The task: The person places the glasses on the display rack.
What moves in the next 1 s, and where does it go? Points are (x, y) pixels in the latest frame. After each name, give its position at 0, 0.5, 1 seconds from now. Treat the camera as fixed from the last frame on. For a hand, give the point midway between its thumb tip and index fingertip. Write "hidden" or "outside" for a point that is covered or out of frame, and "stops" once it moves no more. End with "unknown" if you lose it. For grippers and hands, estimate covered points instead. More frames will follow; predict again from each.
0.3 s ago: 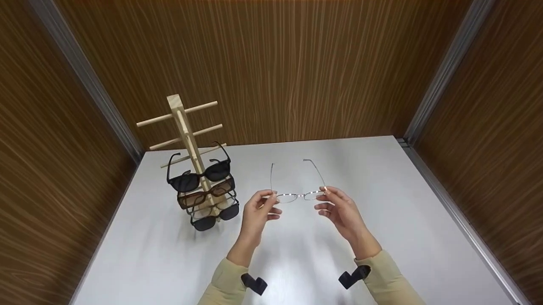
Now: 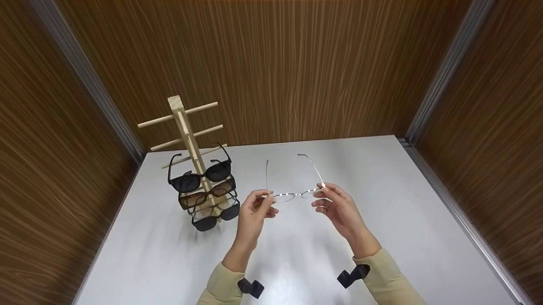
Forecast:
thin metal-framed glasses: (297, 194) (290, 192) (275, 186)
left hand: (277, 194) (267, 195) (250, 192)
right hand: (324, 186) (318, 180) (305, 171)

